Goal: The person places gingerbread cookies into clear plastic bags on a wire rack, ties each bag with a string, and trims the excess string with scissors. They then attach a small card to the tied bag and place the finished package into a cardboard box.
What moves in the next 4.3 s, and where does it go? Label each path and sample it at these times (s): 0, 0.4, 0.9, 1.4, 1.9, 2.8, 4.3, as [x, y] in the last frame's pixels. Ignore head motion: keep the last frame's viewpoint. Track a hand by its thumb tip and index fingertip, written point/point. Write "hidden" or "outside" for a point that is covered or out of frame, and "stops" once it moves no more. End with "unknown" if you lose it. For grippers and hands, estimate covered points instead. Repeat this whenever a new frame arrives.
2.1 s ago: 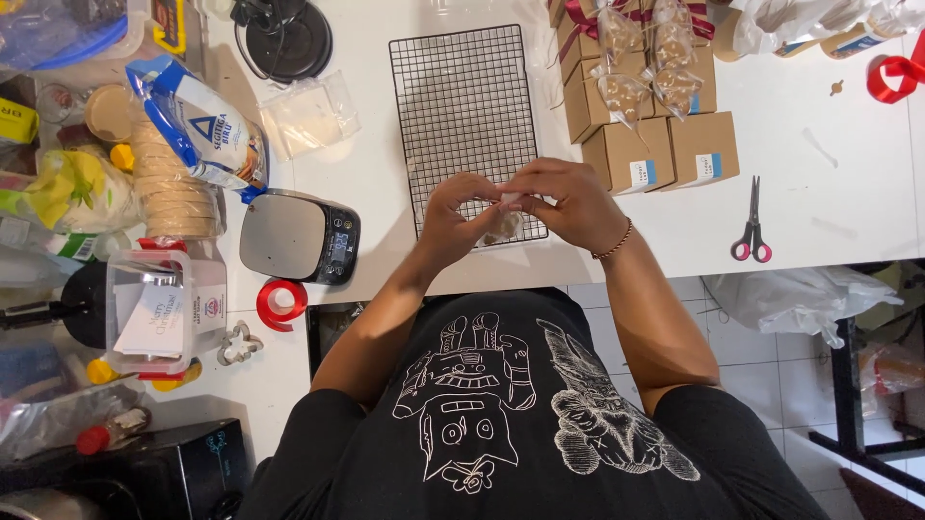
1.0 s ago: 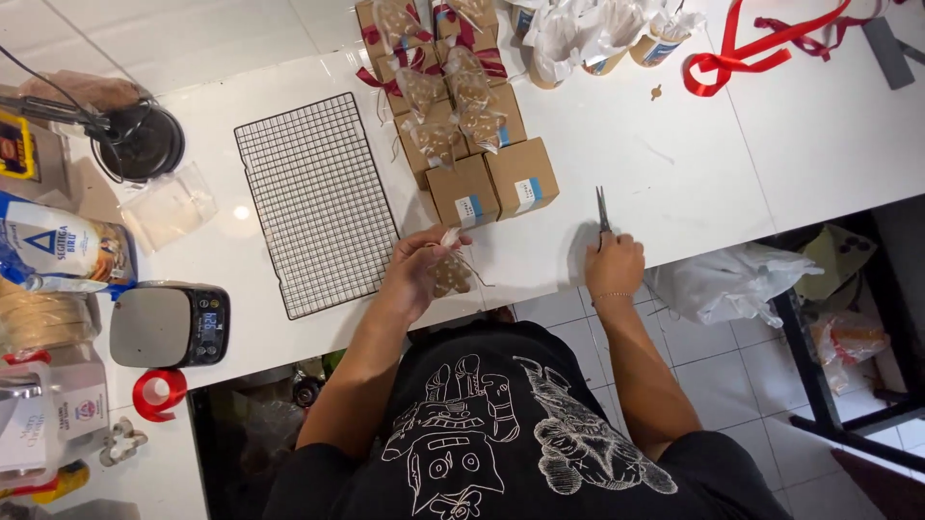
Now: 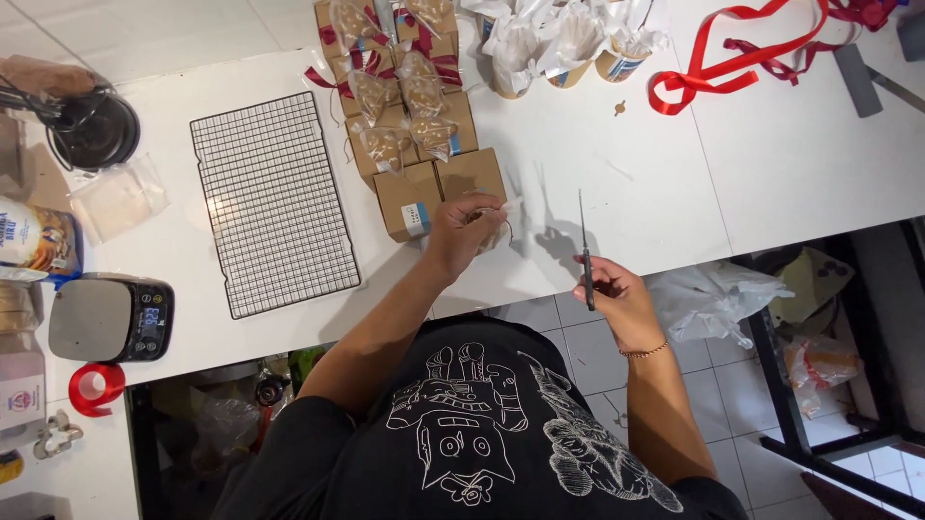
black scissors with pink handles: [587, 260] [560, 269] [561, 269] [559, 270] [550, 266] [599, 239] [577, 253]
gingerbread cookie in clear bag: [491, 231] [516, 231] [519, 240] [515, 245] [511, 254] [488, 249] [273, 309]
left hand: [502, 215]/[506, 210] [534, 213]/[535, 210] [536, 222]/[539, 218] [533, 224]/[538, 222] [530, 238]/[537, 235] [488, 229]/[494, 222] [273, 285]/[280, 278]
right hand: [569, 291]/[577, 263] [552, 309]/[557, 276] [552, 306]/[557, 275] [549, 310]/[552, 279] [542, 303]/[545, 277] [590, 272]/[618, 264] [289, 302]/[277, 276]

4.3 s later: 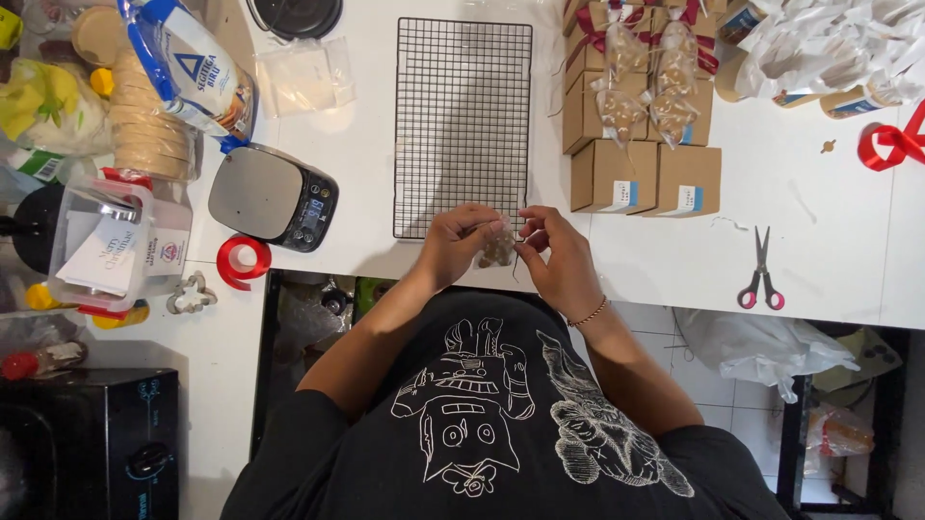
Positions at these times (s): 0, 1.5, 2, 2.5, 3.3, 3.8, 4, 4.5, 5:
gingerbread cookie in clear bag: [496, 247] [481, 231] [473, 219] [482, 199] stops
left hand: [500, 223]/[505, 218] [468, 221]/[468, 223] [438, 194]/[441, 198] [72, 266]/[41, 260] [101, 261]/[75, 279] [68, 253]/[56, 265] [73, 250]/[62, 260] [104, 201]/[75, 217] [31, 226]/[57, 236]
right hand: [519, 245]/[520, 218] [506, 227]/[501, 234] [489, 195]/[486, 192] [506, 168]/[497, 171] [503, 172]/[493, 173] [499, 178]/[493, 180] [502, 177]/[494, 178] [504, 180]/[496, 180] [511, 181]/[508, 179]

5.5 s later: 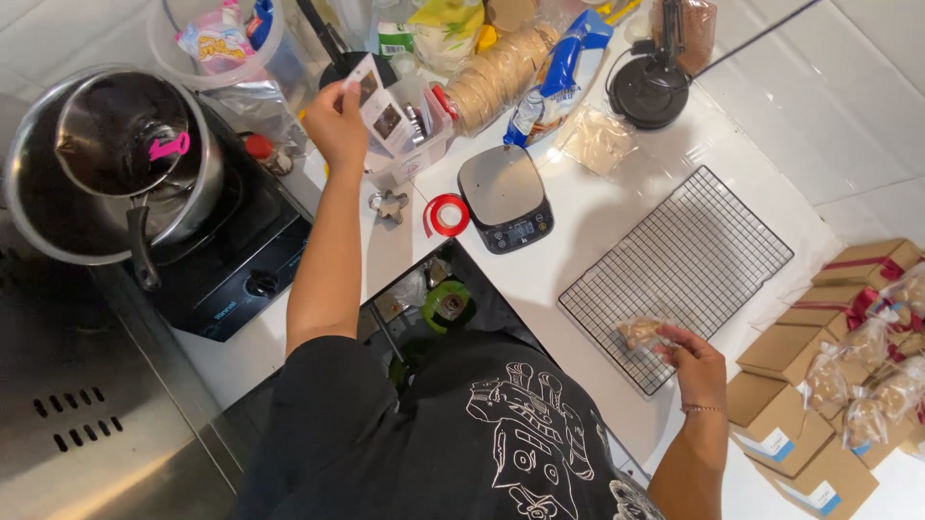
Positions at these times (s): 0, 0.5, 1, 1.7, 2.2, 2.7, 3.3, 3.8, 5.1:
gingerbread cookie in clear bag: [642, 334] [642, 331] [634, 330] [638, 332] [634, 350] [633, 348] [640, 359] [637, 351] [642, 337]
small white photo card: [367, 87] [469, 145] [597, 252] [620, 295] [630, 312] [627, 317] [638, 330] [638, 319] [635, 328]
left hand: [352, 82]/[358, 87] [443, 142]/[445, 144] [589, 236]/[592, 242] [622, 286]/[620, 287] [637, 300]/[639, 295] [652, 314]/[654, 309] [651, 305]/[651, 302] [663, 318]/[666, 321] [661, 251]/[667, 256]
right hand: [675, 354]/[662, 330] [669, 329]/[673, 320] [674, 302]/[702, 285] [667, 305]/[666, 312] [672, 317]/[667, 323] [664, 309]/[660, 313] [660, 316]/[661, 313] [660, 325]/[663, 322] [665, 322]/[658, 310]

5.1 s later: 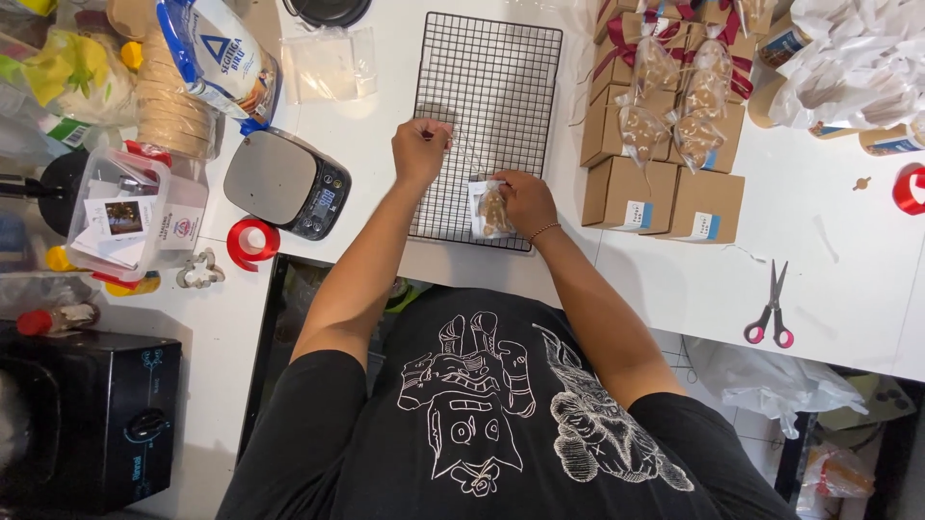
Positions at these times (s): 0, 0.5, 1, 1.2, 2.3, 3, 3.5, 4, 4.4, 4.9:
gingerbread cookie in clear bag: [655, 64] [655, 64] [652, 70] [650, 64] [515, 148] [498, 153] [499, 153] [500, 153] [501, 153] hidden
small white photo card: [123, 218] [123, 218] [123, 218] [123, 218] [123, 218] [135, 218] [190, 208] [388, 215] [447, 191] [448, 161]
left hand: [443, 131]/[451, 130] [453, 136]/[453, 137] [440, 150]/[442, 153] [437, 160]/[442, 160] [415, 186]/[410, 175] [121, 231]/[108, 232] [153, 199]/[131, 185] [374, 197]/[368, 185] [438, 186]/[431, 163] [445, 154]/[438, 141]
right hand: [503, 184]/[492, 178] [592, 125]/[590, 122] [642, 45]/[636, 38] [657, 28]/[655, 30] [493, 126]/[488, 125] [516, 150]/[514, 141] [491, 153]/[474, 151] [471, 143]/[468, 141] [480, 129]/[485, 117] [472, 129]/[473, 127]

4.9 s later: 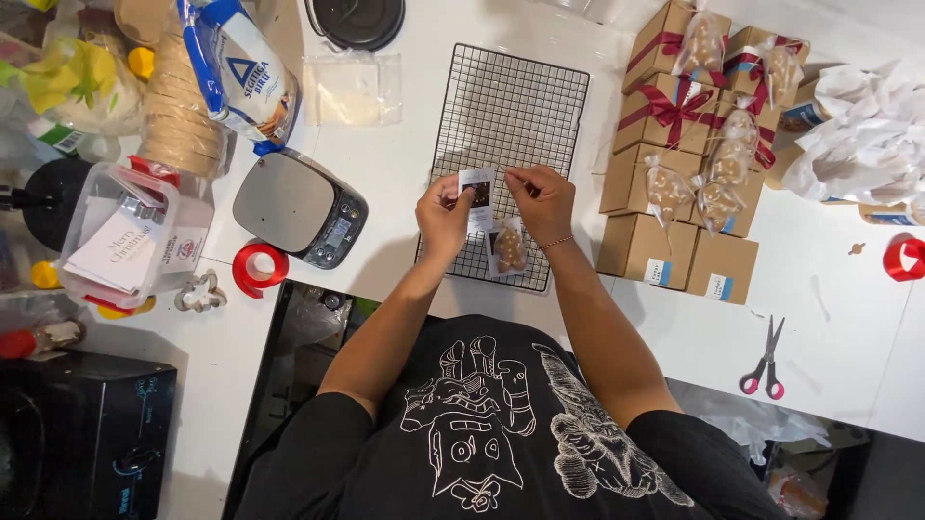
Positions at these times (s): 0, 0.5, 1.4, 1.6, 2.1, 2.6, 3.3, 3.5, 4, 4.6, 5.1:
gingerbread cookie in clear bag: hidden hidden hidden hidden [523, 192] [516, 164] [520, 188] [522, 193] [523, 226] [518, 252] [518, 256]
small white photo card: [476, 198] [477, 188] [480, 188] [481, 188] [487, 176] [511, 157] [496, 140] [522, 164] [517, 198] [508, 222] [508, 231]
left hand: [474, 191]/[468, 177] [474, 181]/[467, 168] [478, 186]/[473, 174] [485, 191]/[485, 178] [482, 179]/[486, 171] [495, 165]/[500, 165] [500, 164]/[505, 165] [498, 165]/[510, 168] [511, 195]/[519, 197] [504, 224]/[512, 215] [504, 233]/[513, 224]
right hand: [506, 172]/[507, 170] [505, 171]/[506, 170] [494, 175]/[495, 173] [492, 174]/[498, 166] [489, 138]/[489, 142] [536, 132]/[536, 146] [550, 151]/[543, 163] [550, 154]/[545, 170] [605, 130]/[591, 144] [537, 280]/[516, 245] [541, 272]/[537, 254]

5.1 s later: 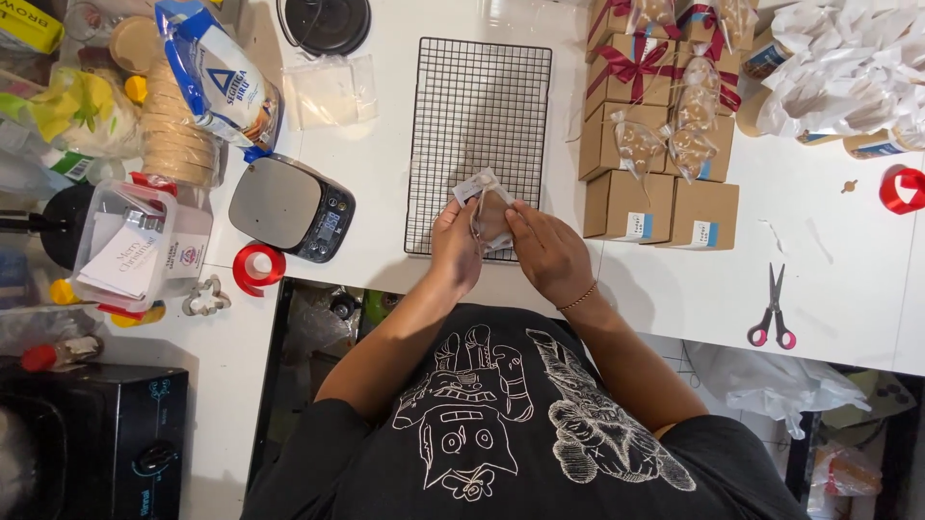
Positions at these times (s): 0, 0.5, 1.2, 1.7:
gingerbread cookie in clear bag: [491, 218] [510, 200] [496, 184] [507, 143]
small white photo card: [478, 195] [471, 204] [476, 191] [493, 149]
left hand: [475, 198]/[484, 189] [458, 199]/[466, 186] [478, 174]/[487, 175] [489, 138]/[499, 135]
right hand: [515, 231]/[508, 212] [521, 224]/[522, 212] [491, 211]/[504, 223] [523, 155]/[517, 164]

